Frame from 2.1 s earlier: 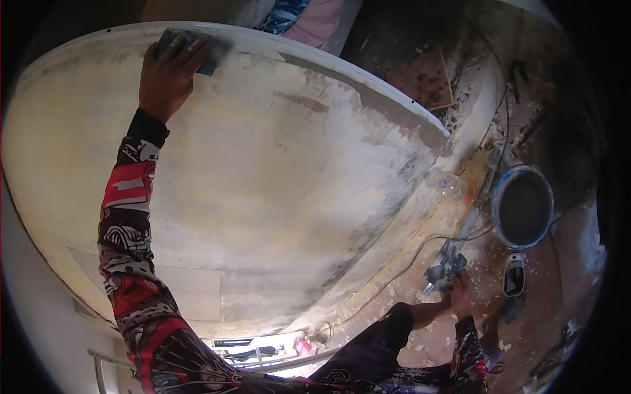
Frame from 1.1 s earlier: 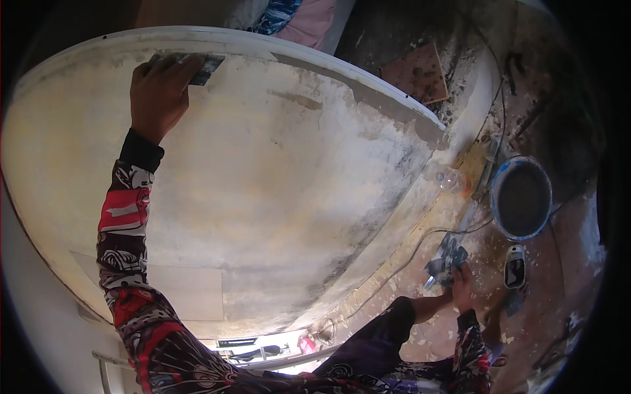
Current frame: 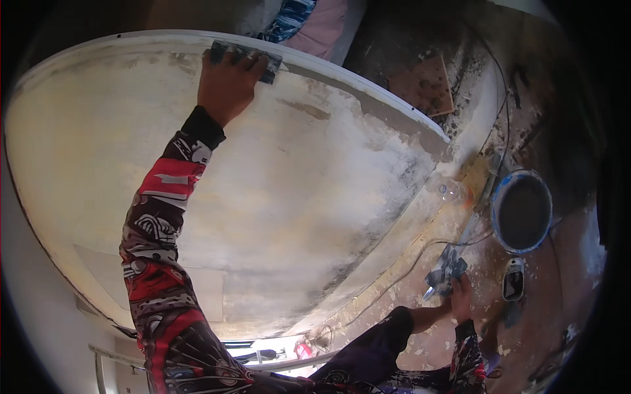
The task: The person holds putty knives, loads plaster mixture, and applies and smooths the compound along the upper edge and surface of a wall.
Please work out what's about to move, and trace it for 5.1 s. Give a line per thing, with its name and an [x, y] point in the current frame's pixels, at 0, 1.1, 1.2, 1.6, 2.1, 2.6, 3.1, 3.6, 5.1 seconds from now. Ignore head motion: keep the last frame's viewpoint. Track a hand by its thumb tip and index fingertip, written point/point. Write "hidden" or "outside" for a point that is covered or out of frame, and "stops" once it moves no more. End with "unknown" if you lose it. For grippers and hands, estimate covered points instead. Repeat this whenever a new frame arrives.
blue rectangular putty blade: [246, 62] [174, 56] [181, 56] [176, 81] [163, 63] [168, 53] [181, 57] [176, 66] [134, 57]
left hand: [243, 75]/[263, 55] [169, 64]/[188, 44] [177, 65]/[196, 46] [167, 94]/[189, 69] [157, 75]/[178, 52] [163, 58]/[179, 41] [176, 67]/[197, 44] [173, 77]/[194, 54] [126, 71]/[145, 44]

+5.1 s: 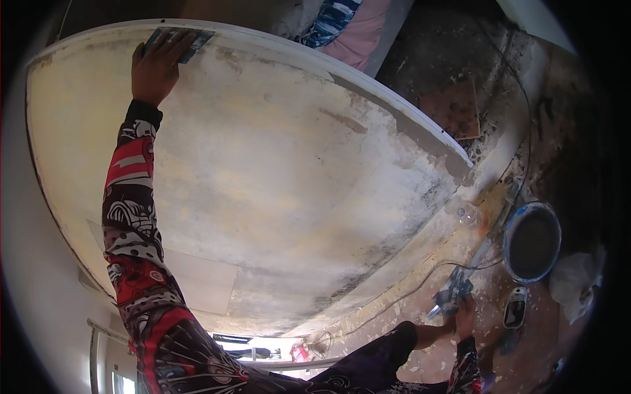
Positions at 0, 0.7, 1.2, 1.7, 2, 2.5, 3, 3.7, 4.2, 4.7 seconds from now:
blue rectangular putty blade: [178, 44] [213, 49] [225, 59] [246, 73] [368, 192] [464, 260] [478, 272] [434, 211] [360, 135] [328, 79]
plaster-smeared blue putty blade: [453, 292] [453, 292] [455, 291] [453, 292] [457, 293] [489, 280] [496, 273] [507, 222] [509, 232] [503, 232]
left hand: [168, 57]/[191, 32] [204, 59]/[224, 39] [218, 69]/[238, 48] [238, 83]/[260, 63] [352, 198]/[368, 188] [457, 265]/[460, 259] [469, 276]/[478, 268] [424, 210]/[437, 205] [344, 144]/[365, 129] [318, 93]/[340, 74]
right hand: [460, 302]/[460, 293] [460, 302]/[460, 295] [460, 302]/[460, 294] [459, 301]/[460, 294] [463, 302]/[464, 294] [488, 293]/[492, 284] [497, 284]/[497, 282] [514, 232]/[514, 229] [518, 236]/[514, 228] [511, 237]/[509, 233]

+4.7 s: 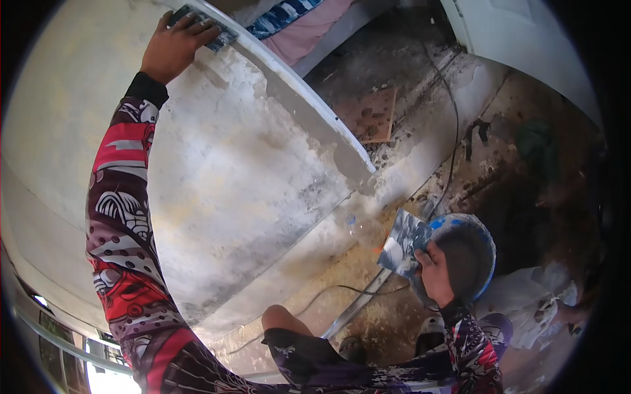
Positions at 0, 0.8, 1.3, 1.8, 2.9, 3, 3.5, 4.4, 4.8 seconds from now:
blue rectangular putty blade: [201, 29] [194, 20] [193, 35] [187, 26] [177, 34] [184, 21] [201, 34] [173, 19] [194, 18]
left hand: [187, 41]/[215, 25] [182, 30]/[208, 17] [180, 42]/[204, 31] [173, 38]/[198, 23] [168, 38]/[190, 25] [173, 29]/[197, 15] [191, 44]/[212, 29] [157, 30]/[183, 14] [184, 25]/[206, 12]

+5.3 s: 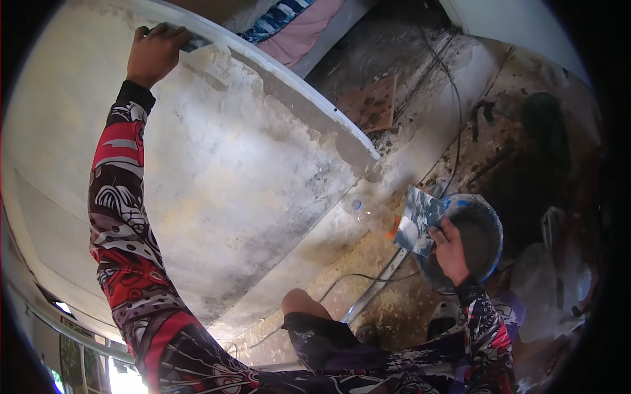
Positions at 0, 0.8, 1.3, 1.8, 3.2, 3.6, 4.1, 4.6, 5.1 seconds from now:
blue rectangular putty blade: [181, 38] [189, 43] [217, 55] [212, 46] [360, 212] [382, 248] [378, 236] [399, 254] [279, 112]
left hand: [168, 44]/[188, 30] [175, 47]/[195, 35] [207, 65]/[225, 49] [203, 53]/[223, 39] [356, 220]/[358, 212] [381, 254]/[384, 244] [372, 248]/[373, 234] [393, 263]/[397, 251] [270, 126]/[298, 107]
right hand: [431, 229]/[427, 220] [428, 231]/[424, 221] [427, 231]/[423, 222] [430, 230]/[426, 221] [429, 227]/[424, 224] [429, 227]/[429, 230] [431, 227]/[427, 224] [430, 228]/[428, 225] [438, 221]/[438, 211]

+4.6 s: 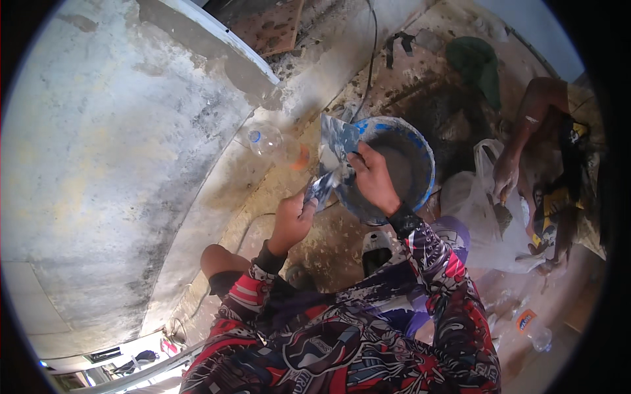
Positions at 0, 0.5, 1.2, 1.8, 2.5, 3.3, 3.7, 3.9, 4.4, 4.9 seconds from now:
blue rectangular putty blade: [318, 189] [158, 36] [128, 2] outside outside outside [116, 1] [111, 8] [105, 32] [125, 23]
left hand: [314, 200]/[316, 186] [146, 57]/[182, 25] [109, 25]/outside [121, 7]/outside [105, 7]/outside [112, 0]/outside [101, 17]/outside [94, 26]/outside [95, 48]/[120, 20] [120, 38]/[128, 18]
right hand: [352, 158]/[349, 154] [361, 150]/[359, 138] [355, 150]/[353, 143] [361, 151]/[359, 142] [357, 152]/[355, 141] stops

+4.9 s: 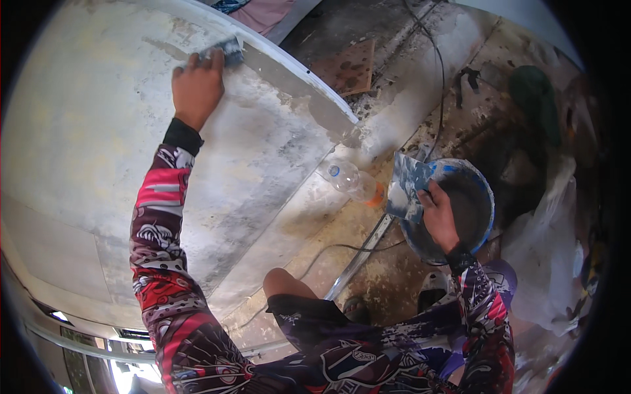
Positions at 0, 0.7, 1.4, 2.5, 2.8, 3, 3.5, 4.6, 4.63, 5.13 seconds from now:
blue rectangular putty blade: [217, 56] [365, 185] [367, 192] [212, 81] [219, 48] [239, 64] [255, 99] [230, 72] [228, 75] [223, 55]
plaster-smeared blue putty blade: [409, 187] [408, 186] [428, 177] [421, 182] [420, 183] [421, 182] [424, 183] stops
left hand: [214, 69]/[219, 53] [354, 193]/[359, 179] [347, 197]/[358, 188] [204, 96]/[224, 74] [218, 61]/[227, 39] [245, 77]/[248, 55] [256, 112]/[263, 94] [220, 89]/[236, 68] [220, 92]/[236, 70] [216, 74]/[221, 53]
right hand: [421, 191]/[422, 182] [420, 189]/[415, 183] [440, 184]/[438, 177] [435, 188]/[432, 178] [436, 188]/[435, 179] [433, 187]/[430, 180] [437, 188]/[435, 180] stops

